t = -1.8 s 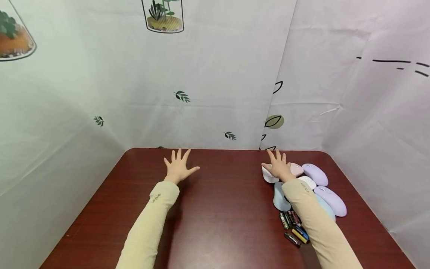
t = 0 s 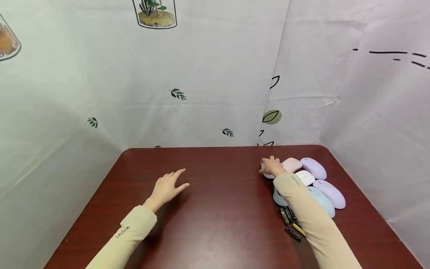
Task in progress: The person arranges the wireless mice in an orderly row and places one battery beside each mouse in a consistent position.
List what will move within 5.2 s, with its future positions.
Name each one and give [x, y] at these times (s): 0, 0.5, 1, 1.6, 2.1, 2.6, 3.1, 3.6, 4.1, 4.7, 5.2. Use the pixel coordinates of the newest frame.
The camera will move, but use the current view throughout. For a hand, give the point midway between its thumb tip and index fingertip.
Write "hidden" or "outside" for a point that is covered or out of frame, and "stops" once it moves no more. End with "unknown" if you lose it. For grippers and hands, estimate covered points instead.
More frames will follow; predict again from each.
white wireless mouse: [268, 170] [268, 169] [268, 170] [266, 168] [245, 165] [218, 168] [188, 177] [181, 181] stops
left hand: [183, 179] [171, 189] [155, 200] [150, 206] [154, 209] [159, 209] [172, 210] [175, 208] [173, 204] [173, 203] [176, 200]
right hand: [259, 168] [261, 169] [260, 169] [258, 166] [237, 163] [209, 165] [177, 174] [171, 179] [170, 183] stops

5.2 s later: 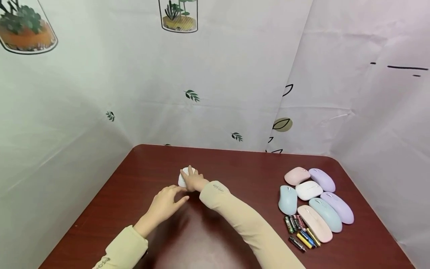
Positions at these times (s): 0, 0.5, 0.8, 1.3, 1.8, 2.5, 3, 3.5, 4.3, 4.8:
left hand: [182, 197] [185, 185] [192, 174] [193, 171] [187, 178] [186, 181] stops
right hand: [176, 182] [196, 180] [213, 176] [248, 170] [278, 177] [282, 195] [281, 197] [280, 195] [280, 195] [276, 193]

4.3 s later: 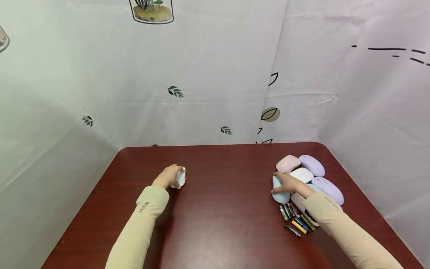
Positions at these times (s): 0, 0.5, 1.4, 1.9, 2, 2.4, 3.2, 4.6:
light blue wireless mouse: [281, 189] [277, 188] [248, 178] [231, 178] [226, 177] [212, 177] [206, 176] [206, 176]
right hand: [273, 185] [269, 184] [238, 174] [220, 174] [215, 175] [202, 174] [196, 174] [200, 173]

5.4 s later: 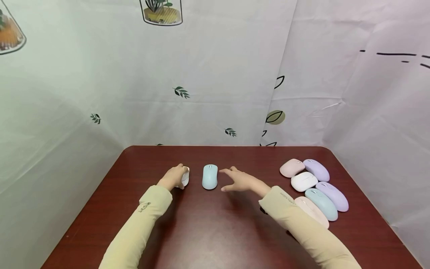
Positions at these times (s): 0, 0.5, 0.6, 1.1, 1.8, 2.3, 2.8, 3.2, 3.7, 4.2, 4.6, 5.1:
left hand: [181, 182] [181, 182] [183, 180] [202, 175] [213, 179] stops
right hand: [218, 182] [242, 171] [246, 171] [263, 172] [277, 169] [285, 169] [299, 170] [307, 175] [307, 188] [312, 203] stops

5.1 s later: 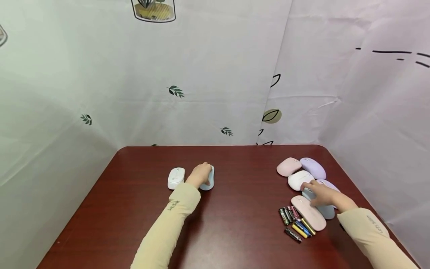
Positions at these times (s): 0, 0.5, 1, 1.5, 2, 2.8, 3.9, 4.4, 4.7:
light blue wireless mouse: [318, 203] [318, 203] [319, 202] [316, 196] [303, 188] [270, 183] [237, 177] stops
right hand: [307, 201] [307, 201] [307, 200] [304, 192] [291, 182] [259, 176] [227, 170] stops

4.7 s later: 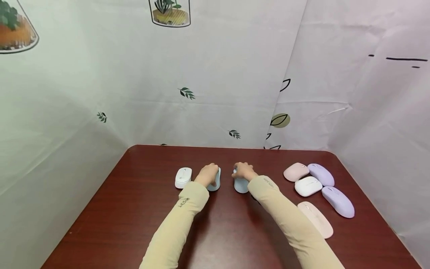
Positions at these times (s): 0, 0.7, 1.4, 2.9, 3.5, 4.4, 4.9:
left hand: [213, 182] [213, 182] [213, 182] [233, 184] [245, 183] stops

